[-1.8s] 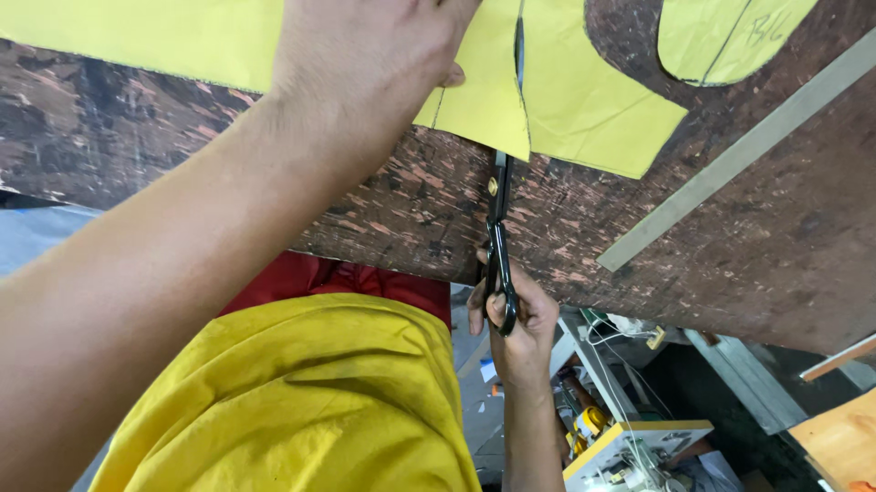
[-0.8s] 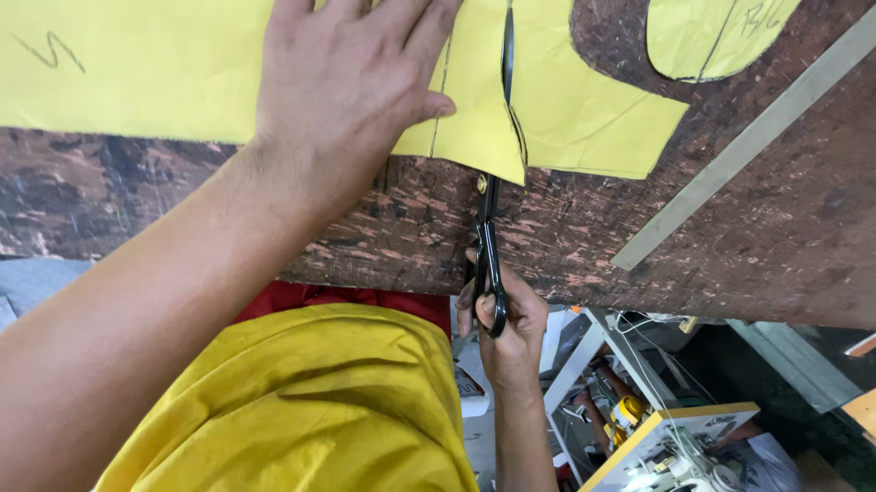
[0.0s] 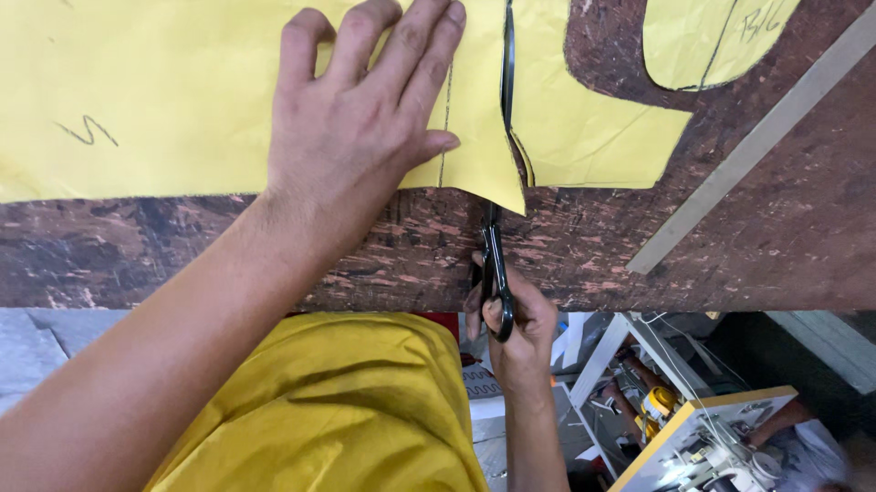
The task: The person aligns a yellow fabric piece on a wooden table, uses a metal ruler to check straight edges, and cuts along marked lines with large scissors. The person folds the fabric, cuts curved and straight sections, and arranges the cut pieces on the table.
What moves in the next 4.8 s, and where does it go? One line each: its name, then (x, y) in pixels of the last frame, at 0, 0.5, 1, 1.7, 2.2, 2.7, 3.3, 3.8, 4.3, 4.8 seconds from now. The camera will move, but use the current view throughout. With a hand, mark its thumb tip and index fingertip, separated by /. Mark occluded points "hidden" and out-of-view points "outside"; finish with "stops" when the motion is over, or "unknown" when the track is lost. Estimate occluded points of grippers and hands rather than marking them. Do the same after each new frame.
large black scissors: (493, 210) (487, 213) (651, 195) outside outside outside stops
long yellow pattern strip: (233, 96) (216, 78) (214, 70) (279, 93) (300, 133) (279, 166) stops
U-shaped yellow pattern piece: (575, 130) (575, 130) (575, 130) (575, 130) (575, 130) (614, 176) (731, 224) (681, 280) (672, 231) (665, 238)
left hand: (441, 142)/(441, 11) (441, 147)/(447, 10) (446, 143)/(454, 5) (465, 92)/outside (507, 119)/(534, 25) (582, 164)/(621, 120) (687, 284)/(658, 191) (545, 221)/(379, 95) (585, 256)/(648, 203) (615, 226)/(617, 179)
right hand: (488, 306)/(479, 264) (484, 300)/(476, 256) (603, 353)/(561, 290) (781, 255)/(795, 225) (846, 195)/outside (847, 220)/outside (704, 309)/(726, 203) (758, 221)/(753, 213) (731, 211)/(781, 180) (683, 196)/(732, 135)

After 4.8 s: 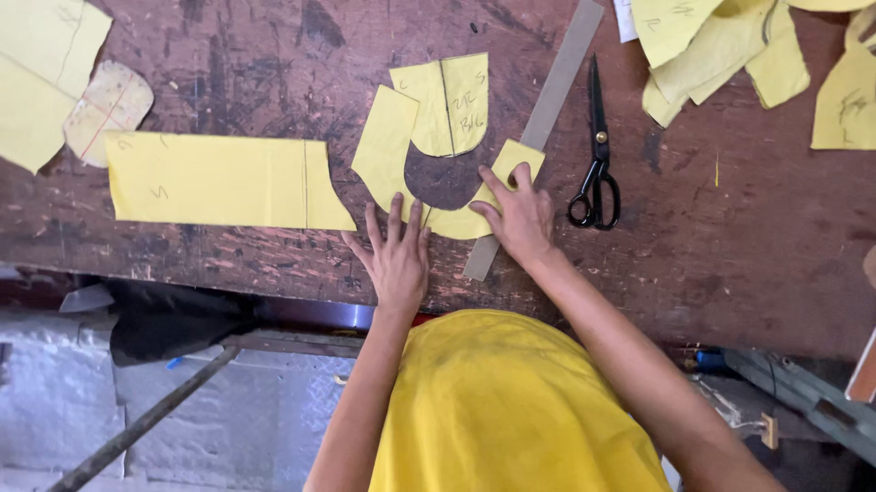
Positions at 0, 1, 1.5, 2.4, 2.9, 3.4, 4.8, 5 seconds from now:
U-shaped yellow pattern piece: (441, 223) (441, 201) stops
small dark marking lead: hidden hidden hidden (461, 177) (479, 171) (484, 151) (341, 147) (369, 166)
left hand: (428, 228)/(416, 197) (451, 222)/(407, 191) (444, 235)/(401, 213) (414, 238)/(427, 196) (403, 227)/(423, 199) (450, 192)/(467, 142) (331, 173)/(326, 114) (332, 175)/(325, 116)
right hand: (471, 207)/(483, 167) (531, 85)/(537, 58) (477, 30)/(459, 15) (465, 183)/(462, 172) (480, 176)/(483, 166) (486, 157)/(488, 149) (346, 147)/(344, 142) (379, 150)/(377, 145)

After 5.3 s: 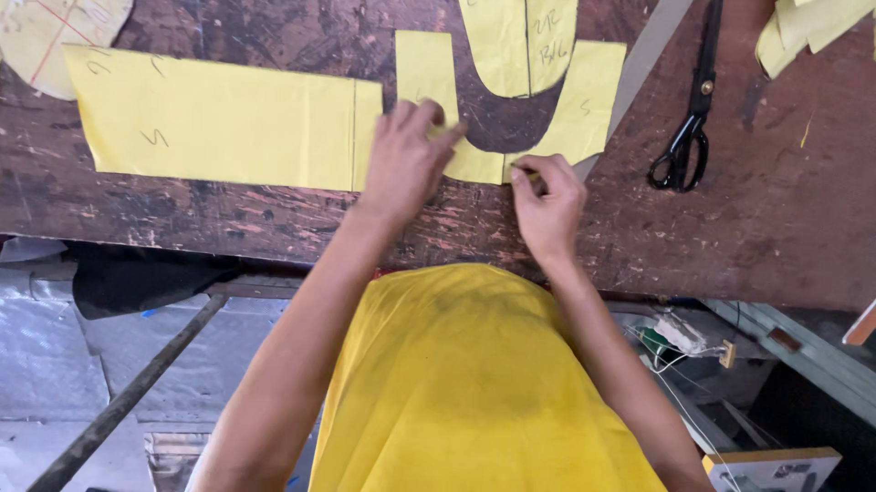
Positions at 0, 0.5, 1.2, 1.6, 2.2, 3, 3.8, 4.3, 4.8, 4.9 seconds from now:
small dark marking lead: (512, 165) (520, 167) (532, 170) (514, 171) (523, 172) (535, 173) (540, 169) (543, 173) (596, 166) hidden
left hand: (444, 153)/(457, 122) (459, 180)/(468, 155) (505, 186)/(543, 142) (501, 188)/(543, 150) (496, 187)/(539, 158) (489, 191)/(541, 153) (489, 187)/(540, 154) (491, 184)/(542, 152) (492, 181)/(541, 140) (495, 182)/(529, 140)
right hand: (513, 172)/(514, 165) (522, 166)/(523, 158) (535, 174)/(539, 165) (517, 178)/(518, 167) (524, 180)/(525, 175) (540, 175)/(540, 167) (542, 174)/(543, 167) (550, 174)/(552, 165) (601, 173)/(604, 165) (612, 183)/(617, 175)

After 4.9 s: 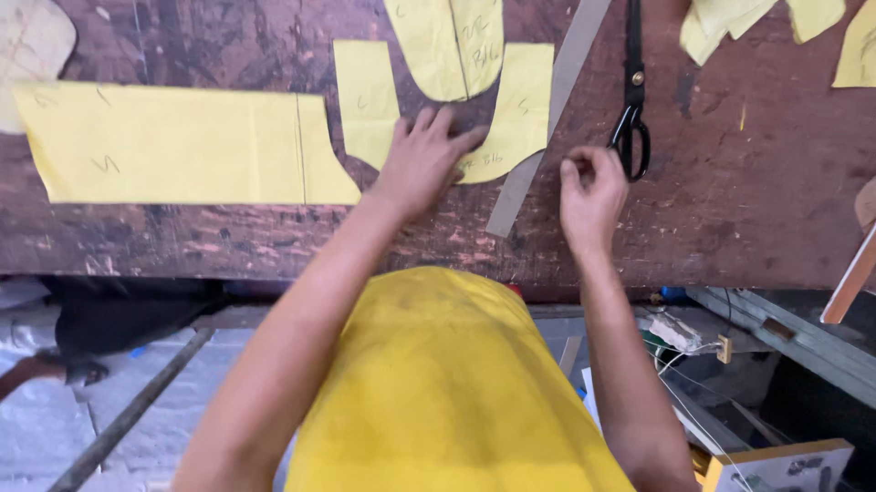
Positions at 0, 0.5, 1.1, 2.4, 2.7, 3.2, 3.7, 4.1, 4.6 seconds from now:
U-shaped yellow pattern piece: (474, 167) (474, 167) (469, 183) (454, 182) stops
rounded yellow pattern piece with writing: (452, 41) (452, 41) (458, 42) (454, 107) stops
left hand: (454, 179)/(481, 135) (398, 152)/(399, 112) (465, 146)/(473, 94) (460, 149)/(466, 100) (449, 172)/(445, 122) (452, 179)/(444, 122) (451, 184)/(447, 127) (433, 182)/(435, 136) (434, 182)/(432, 134)
right hand: (566, 169)/(570, 160) (586, 174)/(594, 164) (484, 193)/(516, 148) (467, 177)/(498, 131) (466, 176)/(498, 129) (480, 146)/(510, 98) stops

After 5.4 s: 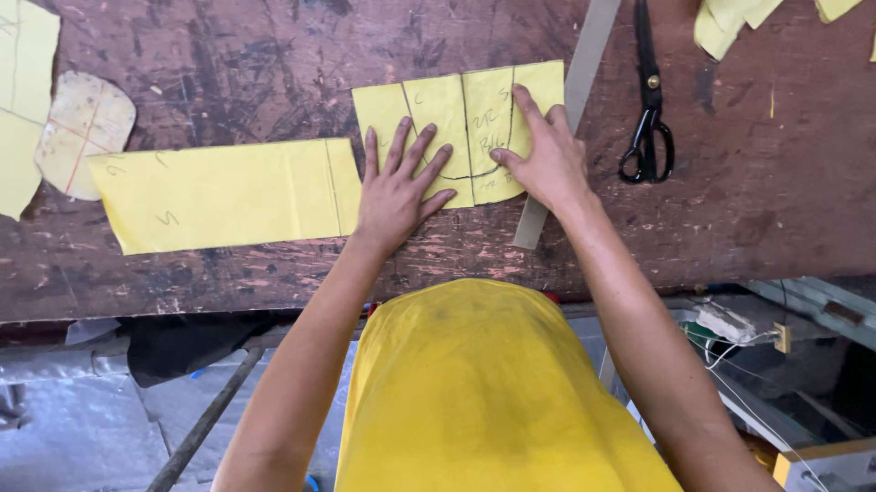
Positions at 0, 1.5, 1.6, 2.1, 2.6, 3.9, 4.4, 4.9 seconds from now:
left hand: (453, 195)/(447, 148) (451, 194)/(442, 148) (450, 194)/(442, 148) (451, 197)/(443, 146) (450, 201)/(442, 145) (407, 198)/(373, 147) (408, 194)/(376, 148) (457, 208)/(460, 173)
right hand: (491, 160)/(519, 87) (491, 173)/(523, 93) (489, 187)/(519, 101) (492, 198)/(521, 112) (493, 198)/(524, 112) (459, 197)/(463, 152) (471, 191)/(477, 146) (469, 198)/(473, 157)

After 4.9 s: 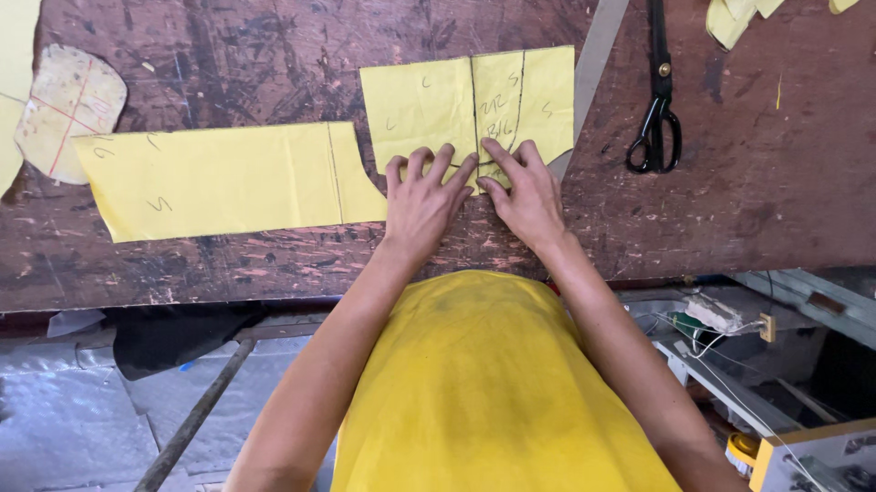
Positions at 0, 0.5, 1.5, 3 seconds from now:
long yellow pattern strip: (226, 179) (226, 179) (226, 179) (277, 193)
left hand: (468, 193)/(473, 156) (467, 194)/(470, 159) outside (277, 190)/(242, 120)
right hand: (481, 184)/(487, 140) (511, 171)/(521, 133) (642, 258)/(654, 245) (552, 201)/(556, 175)

